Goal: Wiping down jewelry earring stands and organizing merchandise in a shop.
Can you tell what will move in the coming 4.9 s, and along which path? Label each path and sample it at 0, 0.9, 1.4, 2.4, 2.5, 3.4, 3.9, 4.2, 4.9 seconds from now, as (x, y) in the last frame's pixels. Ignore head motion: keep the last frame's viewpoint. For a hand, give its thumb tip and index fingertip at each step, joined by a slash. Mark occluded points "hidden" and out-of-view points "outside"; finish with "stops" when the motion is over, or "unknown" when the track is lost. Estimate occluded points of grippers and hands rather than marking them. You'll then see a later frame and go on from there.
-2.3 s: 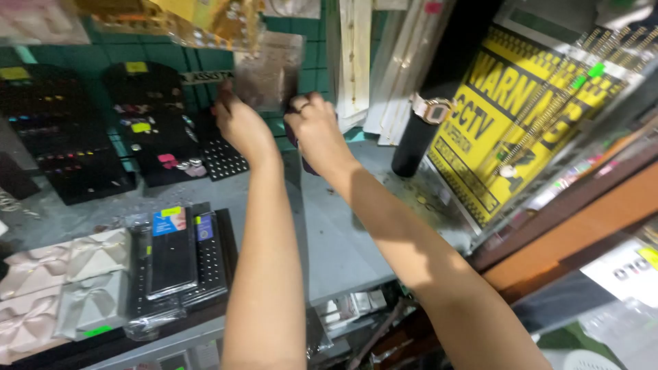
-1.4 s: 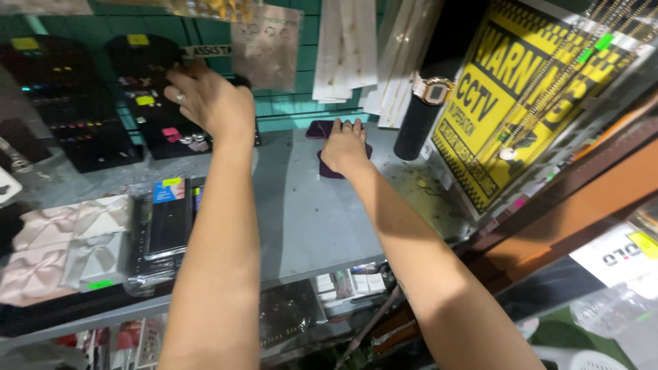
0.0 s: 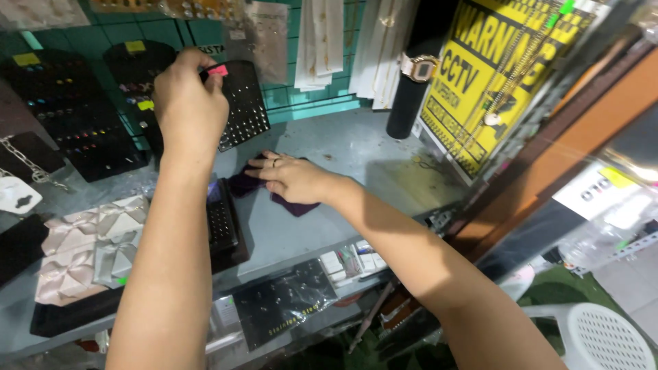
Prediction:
purple cleaning cloth: (276, 191) (364, 311) (403, 251) (318, 170) (313, 166) (332, 184) (360, 177) (344, 193) (325, 216)
small black stud earring stand with pink tag: (239, 105) (276, 196) (290, 217) (299, 213) (305, 221) (307, 213) (312, 208) (303, 205) (293, 194)
left hand: (216, 75)/(208, 67) (229, 160)/(237, 156) (221, 182)/(267, 156) (233, 180)/(307, 160) (238, 177)/(311, 157) (226, 191)/(304, 141) (217, 194)/(298, 139) (213, 198)/(290, 136) (206, 199)/(275, 131)
right hand: (271, 187)/(249, 175) (355, 284)/(337, 276) (423, 242)/(411, 207) (337, 187)/(313, 176) (331, 209)/(306, 197) (344, 222)/(325, 211) (375, 198)/(357, 185) (358, 223)/(341, 208) (338, 256)/(320, 243)

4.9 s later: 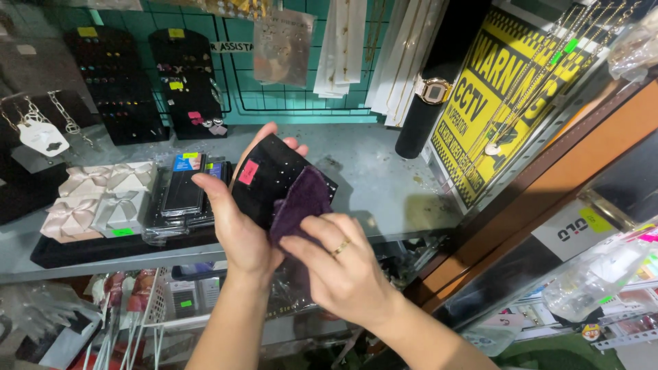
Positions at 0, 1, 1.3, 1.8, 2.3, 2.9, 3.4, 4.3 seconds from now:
purple cleaning cloth: (302, 214) (355, 196) (349, 213) (330, 219) (351, 229) (320, 231) (319, 241) (300, 249)
small black stud earring stand with pink tag: (276, 187) (265, 187) (280, 192) (267, 195) (284, 205) (292, 187) (288, 182) (285, 192)
left hand: (189, 175)/(270, 127) (144, 178)/(231, 120) (173, 177)/(250, 130) (156, 188)/(237, 131) (188, 169)/(264, 133) (311, 199)/(288, 164) (269, 233)/(306, 169) (262, 243)/(305, 175)
right hand: (309, 255)/(290, 238) (356, 205)/(363, 193) (361, 198)/(368, 188) (333, 220)/(338, 207) (352, 230)/(348, 191) (313, 262)/(316, 246) (329, 257)/(335, 238) (287, 304)/(289, 281)

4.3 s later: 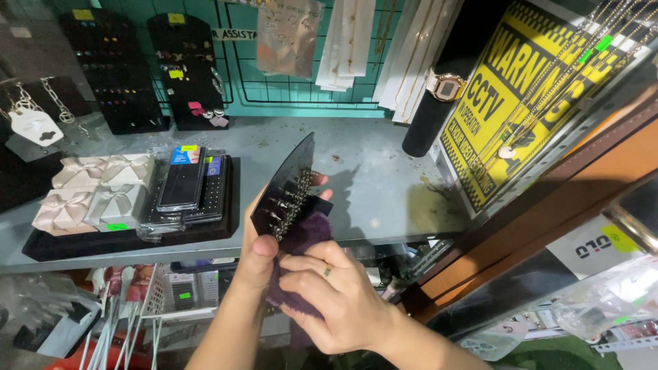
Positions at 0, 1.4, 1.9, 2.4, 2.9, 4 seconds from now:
purple cleaning cloth: (301, 252) (349, 198) (323, 196) (313, 212) (327, 213) (358, 199)
small black stud earring stand with pink tag: (286, 193) (306, 206) (308, 183) (298, 187) (308, 194) (307, 214)
left hand: (260, 250)/(308, 174) (269, 199)/(317, 190) (278, 195)/(310, 191) (263, 196)/(310, 177) (272, 201)/(318, 177) (269, 211)/(322, 191)
right hand: (286, 308)/(289, 285) (351, 188)/(340, 169) (324, 226)/(306, 208) (314, 240)/(305, 218) (320, 224)/(319, 204) (362, 165)/(358, 147)

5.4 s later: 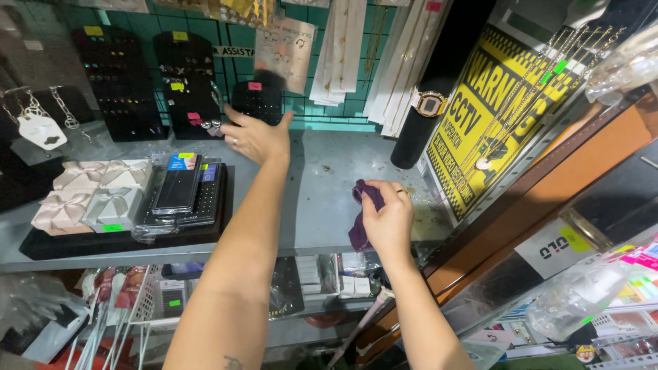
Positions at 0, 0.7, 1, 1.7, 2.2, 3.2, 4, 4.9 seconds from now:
purple cleaning cloth: (364, 211) (368, 209) (361, 179) (314, 76) (295, 54) (306, 71) (335, 87) (318, 133)
small black stud earring stand with pink tag: (257, 109) (244, 104) (237, 102) stops
clear packet with pale pink earring card: (283, 56) (283, 56) (283, 56) (287, 39) (302, 38) (304, 48) (305, 56) (306, 55)
left hand: (290, 116)/(221, 107) (285, 107)/(208, 102) (276, 86)/(242, 60) (279, 59)/(273, 53) (268, 29)/(278, 34) (281, 40)/(284, 42) (276, 35)/(260, 26) (293, 32)/(286, 38)
right hand: (366, 197)/(368, 184) (366, 195)/(375, 180) (376, 159)/(381, 159) (318, 55)/(334, 40) (282, 69)/(275, 35) (309, 102)/(300, 64) (351, 61)/(347, 31) (312, 94)/(302, 86)

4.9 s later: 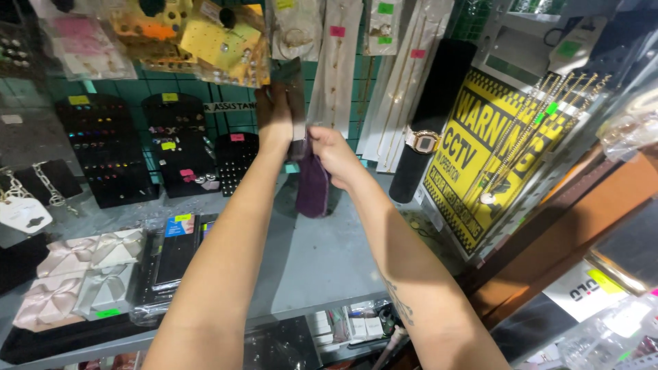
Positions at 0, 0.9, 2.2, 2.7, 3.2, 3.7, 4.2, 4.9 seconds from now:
purple cleaning cloth: (313, 180) (353, 202) (324, 51) (300, 24) (293, 23) (302, 79) (328, 51) (281, 43)
clear packet with pale pink earring card: (292, 103) (261, 106) stops
clear bangle packet with yellow tag: (294, 27) (294, 27) (291, 2) outside outside (295, 16) (313, 6) (295, 2)
left hand: (278, 83)/(270, 87) (320, 123)/(316, 124) (299, 27)/(277, 8) outside (252, 1)/outside (256, 1)/(264, 1) (289, 22)/(293, 14) (265, 52)/(267, 44)
right hand: (303, 142)/(292, 136) (364, 156)/(361, 142) (322, 52)/(333, 21) (298, 49)/(301, 19) (291, 59)/(288, 30) (307, 107)/(295, 88) (334, 60)/(335, 30) (287, 51)/(281, 25)

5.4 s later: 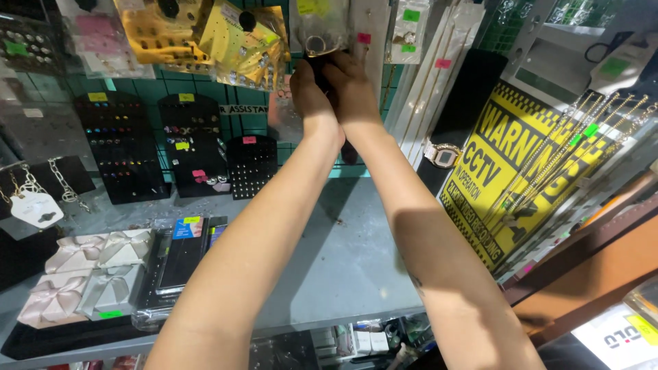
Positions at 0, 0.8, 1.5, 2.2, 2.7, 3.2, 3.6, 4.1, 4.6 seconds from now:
purple cleaning cloth: (325, 74) (337, 74) (327, 83) (318, 91) (364, 161) (374, 262) (370, 264) (367, 266) (377, 258)
small black stud earring stand with pink tag: (252, 168) (252, 168) (252, 168) (252, 168) (252, 168) (270, 183) (274, 178) stops
clear bangle packet with yellow tag: (319, 25) (320, 32) (321, 46) (321, 46) (321, 46) hidden hidden hidden hidden
left hand: (299, 63)/(310, 56) (317, 60)/(314, 59) (294, 69)/(309, 60) (309, 96)/(325, 97) (265, 130)/(251, 119) (237, 149)/(242, 131) (255, 139)/(252, 133) (251, 137)/(247, 121) (165, 127)/(141, 126)
right hand: (327, 85)/(321, 70) (324, 104)/(329, 80) (313, 68)/(312, 48) (316, 108)/(312, 91) (375, 167)/(368, 138) (379, 266)/(371, 245) (376, 273)/(367, 253) (374, 277)/(364, 257) (371, 264)/(374, 241)

